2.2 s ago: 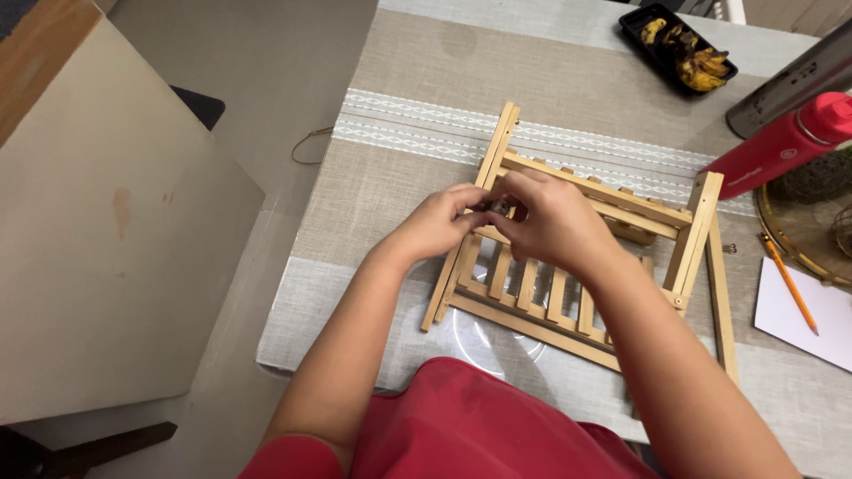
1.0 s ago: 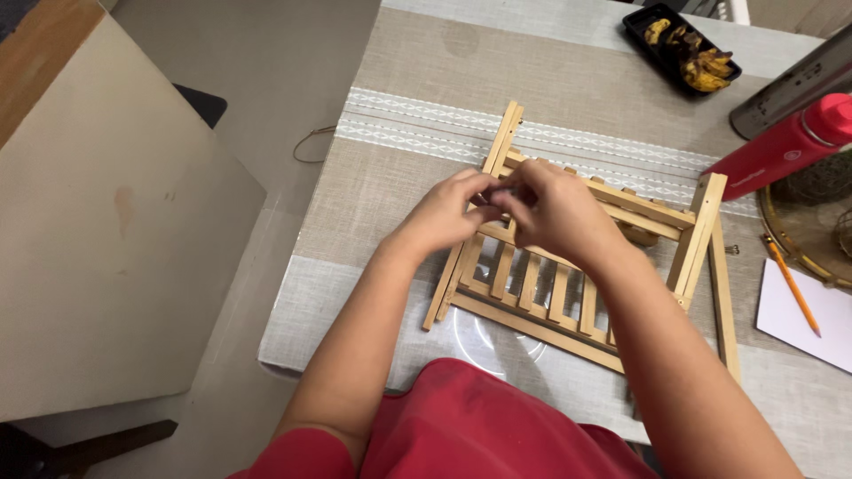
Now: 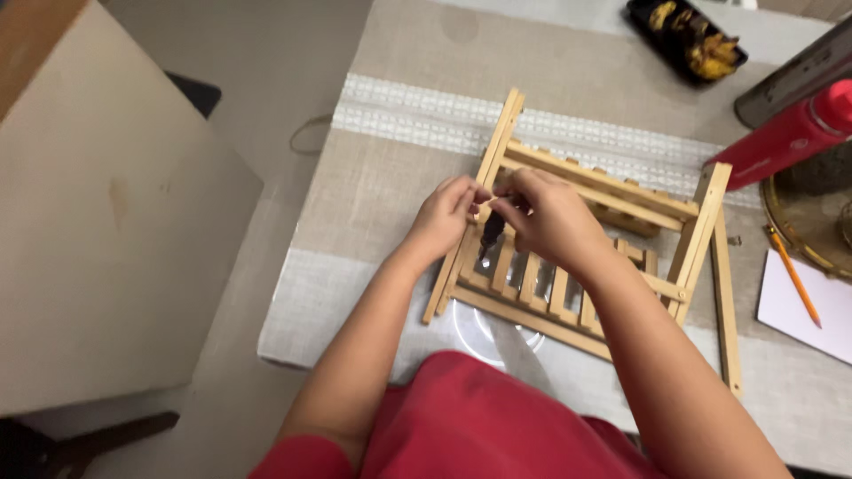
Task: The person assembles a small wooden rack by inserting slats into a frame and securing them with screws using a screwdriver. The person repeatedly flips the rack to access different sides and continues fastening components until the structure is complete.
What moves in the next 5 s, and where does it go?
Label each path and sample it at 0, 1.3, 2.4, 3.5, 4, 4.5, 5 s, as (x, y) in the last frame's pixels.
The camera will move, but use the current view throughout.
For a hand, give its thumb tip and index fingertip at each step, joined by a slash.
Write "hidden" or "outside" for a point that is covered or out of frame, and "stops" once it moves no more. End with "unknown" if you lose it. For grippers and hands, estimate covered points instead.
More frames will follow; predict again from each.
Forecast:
wooden slatted rack: (570, 253) (567, 257) (592, 257) (565, 266) (561, 265) (554, 268) (550, 273)
black-handled screwdriver: (494, 225) (485, 194) (557, 197) (689, 303) (684, 311) stops
wooden slat with end holes: (726, 299) (726, 299) (726, 299) (726, 299) (724, 287) (704, 204) (580, 187)
left hand: (471, 193)/(484, 196) (491, 209)/(487, 182) (527, 231)/(512, 176) (583, 293)/(592, 275) (580, 293)/(590, 275) (574, 292)/(583, 272) (571, 296)/(576, 276)
right hand: (497, 209)/(504, 195) (485, 197)/(495, 186) (581, 208)/(598, 201) (696, 322)/(705, 335) (727, 328)/(742, 318) (719, 290)/(741, 256) (630, 229)/(622, 187)

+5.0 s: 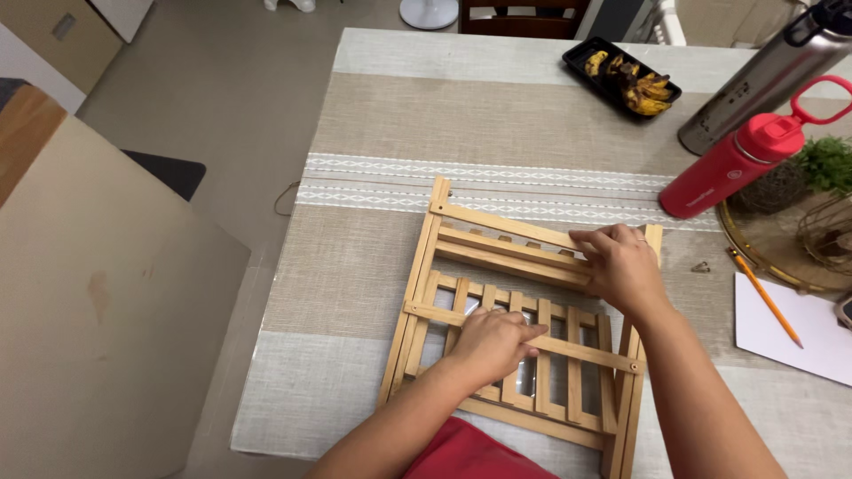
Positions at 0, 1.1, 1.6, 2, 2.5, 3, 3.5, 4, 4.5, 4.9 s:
wooden slatted rack: (522, 326) (490, 356) stops
wooden slat with end holes: (539, 234) (529, 234) (531, 236) (531, 237) (528, 241) (529, 247) (520, 256) (494, 281) (498, 282) (496, 269)
small metal screw: (702, 270) (702, 270) (707, 272) (716, 283) (701, 301) (687, 318) (689, 322) (685, 327) (658, 291) (636, 287)
left hand: (541, 353)/(544, 329) (579, 255)/(592, 230) (577, 253)/(593, 229) (575, 253)/(591, 228) (584, 259)/(600, 232) (649, 259)/(639, 246) (636, 268)/(613, 273) (621, 301)/(591, 297) (622, 307)/(618, 284) (629, 300)/(628, 282)
right hand: (591, 275)/(576, 235) (729, 285)/(739, 273) (712, 277)/(724, 271) (722, 282)/(731, 282) (706, 311)/(725, 301) (698, 331)/(709, 325) (700, 333)/(709, 328) (698, 334)/(706, 331) (673, 304)/(675, 296) (651, 297)/(652, 290)

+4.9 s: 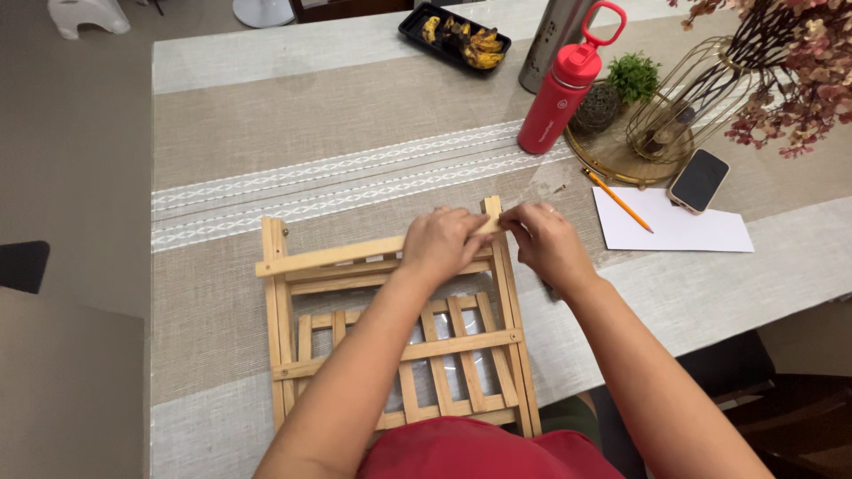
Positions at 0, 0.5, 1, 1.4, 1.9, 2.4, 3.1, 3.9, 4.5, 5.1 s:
black-handled screwdriver: (550, 289) (550, 289) (550, 289) (550, 289) (550, 289) (560, 251) (538, 219) (525, 211) (517, 217) (516, 203)
right hand: (507, 226)/(505, 220) (502, 225)/(493, 209) (507, 230)/(496, 217) (510, 236)/(496, 223) (525, 230)/(517, 212) (558, 262)/(561, 248) (554, 232)/(536, 212) (526, 219)/(529, 206) (509, 197)/(535, 202) (528, 210)/(513, 190)

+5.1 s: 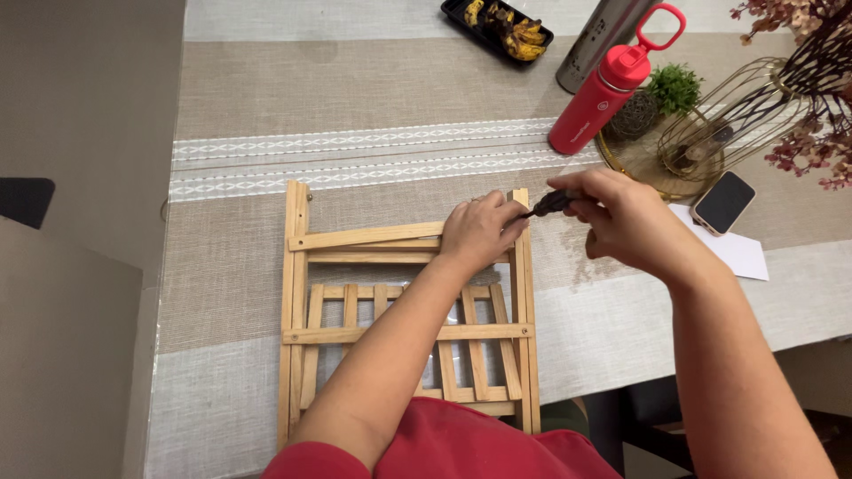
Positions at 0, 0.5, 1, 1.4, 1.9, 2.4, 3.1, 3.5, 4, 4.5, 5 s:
black-handled screwdriver: (552, 202) (552, 201) (541, 211) (549, 199) (552, 205) (546, 204) (551, 202) (550, 206) (550, 208) (545, 198) (644, 178)
small metal screw: (520, 217) (522, 218) hidden hidden hidden hidden hidden hidden hidden hidden (536, 210)
left hand: (526, 224)/(521, 215) (527, 229)/(522, 214) (549, 231)/(540, 198) (534, 209)/(547, 191) (560, 228)/(557, 196) (544, 213)/(564, 191) (541, 208)/(569, 184) (557, 220)/(559, 191) (552, 218)/(561, 193) (551, 214)/(559, 186) (491, 243)/(486, 217)
right hand: (570, 210)/(556, 188) (548, 198)/(557, 182) (548, 171)/(577, 198) (568, 209)/(561, 183) (557, 187)/(574, 192) (550, 199)/(567, 191) (552, 206)/(574, 193) (552, 196)/(576, 200) (550, 192)/(578, 205) (564, 209)/(555, 187) (678, 184)/(692, 190)

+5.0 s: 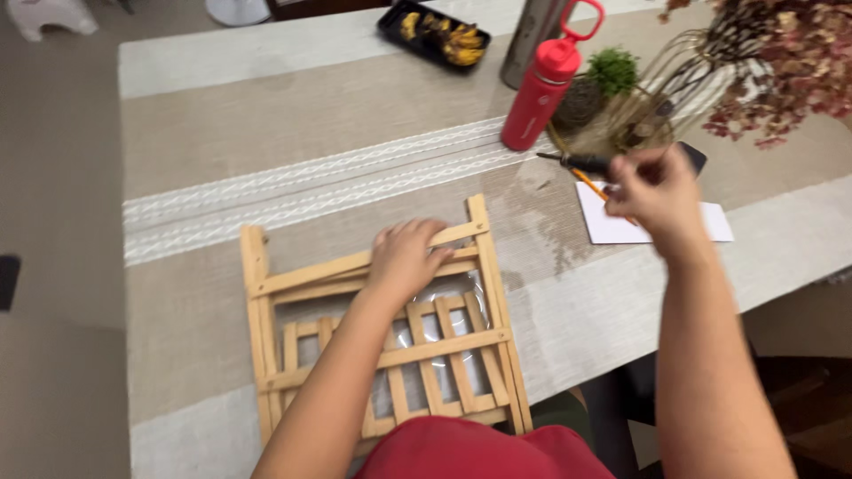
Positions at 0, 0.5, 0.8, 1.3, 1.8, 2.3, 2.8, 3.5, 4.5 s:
wooden slatted rack: (383, 335) (389, 319) (393, 313) (385, 302) (392, 320) (405, 336) (395, 339) (423, 324) (426, 319)
black-handled screwdriver: (586, 162) (562, 234) (549, 226) (538, 220) stops
wooden slat with end holes: (369, 258) (373, 253) (378, 247) (377, 239) (376, 239) (386, 235) (383, 239) (422, 221) (431, 218)
small metal screw: (543, 184) (543, 184) (543, 184) (544, 183) (501, 147) (379, 211) (280, 249) (334, 214) (330, 216)
left hand: (452, 250)/(444, 226) (449, 247)/(437, 224) (449, 246)/(438, 223) (427, 254)/(417, 208) (276, 286)/(244, 255) (291, 253)/(276, 263) (299, 253)/(276, 257) (348, 232)/(312, 217) (323, 240)/(325, 207)
right hand: (618, 163)/(632, 166) (577, 248)/(585, 247) (561, 234)/(565, 223) (549, 203)/(547, 187) (505, 148)/(507, 146) (383, 217)/(383, 212) (287, 245)/(289, 242) (333, 216)/(333, 205) (340, 217)/(334, 209)

